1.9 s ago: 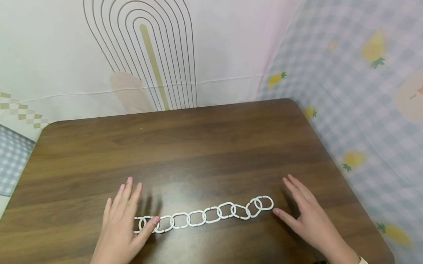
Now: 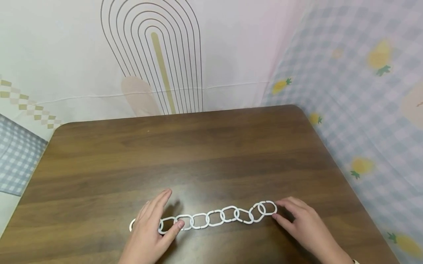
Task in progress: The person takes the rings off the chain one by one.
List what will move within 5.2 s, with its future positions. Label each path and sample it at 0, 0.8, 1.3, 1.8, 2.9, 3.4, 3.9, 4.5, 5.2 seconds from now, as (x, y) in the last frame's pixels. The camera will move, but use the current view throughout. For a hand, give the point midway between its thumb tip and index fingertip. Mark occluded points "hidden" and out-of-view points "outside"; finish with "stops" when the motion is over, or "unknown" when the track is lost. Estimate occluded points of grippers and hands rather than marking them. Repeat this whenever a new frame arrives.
left hand: (179, 205) (181, 206) (183, 206) (190, 210) (214, 217) (233, 224) (249, 229) (258, 230) (262, 231)

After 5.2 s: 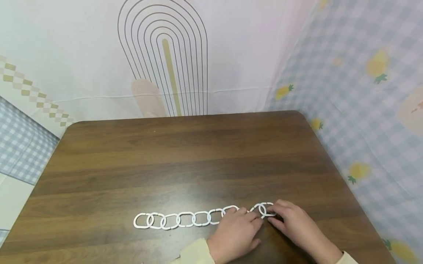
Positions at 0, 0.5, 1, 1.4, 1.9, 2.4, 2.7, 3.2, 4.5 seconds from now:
white plastic ring: (268, 210) (266, 209) (266, 208) (264, 209) (262, 208) stops
left hand: (260, 231) (258, 228) (256, 225) (255, 222) (256, 217) (253, 214) (252, 212) (249, 210) (247, 210)
right hand: (267, 215) (266, 215) (267, 213) (267, 209) (266, 207) (266, 206) (264, 206) stops

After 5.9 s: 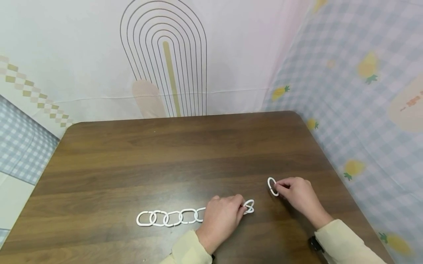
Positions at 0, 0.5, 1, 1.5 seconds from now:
white plastic ring: (273, 187) (274, 180) (274, 174) (275, 168)
right hand: (276, 186) (278, 182) (279, 175) (281, 170)

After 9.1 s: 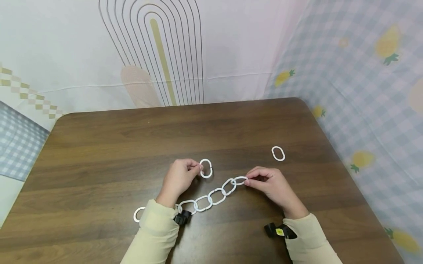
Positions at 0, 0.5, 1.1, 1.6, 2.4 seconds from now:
white plastic ring chain: (196, 205) (196, 205) (194, 202) (192, 198) (192, 197)
white plastic ring: (206, 169) (201, 164) (201, 163) stops
left hand: (203, 168) (199, 164) (197, 163) stops

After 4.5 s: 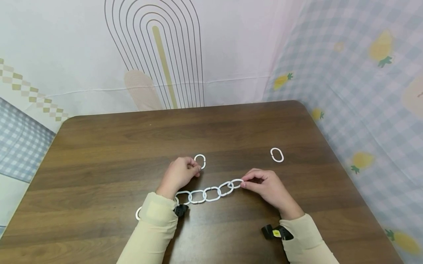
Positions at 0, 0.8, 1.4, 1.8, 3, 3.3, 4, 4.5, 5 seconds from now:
left hand: (201, 169) (209, 175) (218, 179) (221, 181) (230, 187) (230, 188) (226, 186) stops

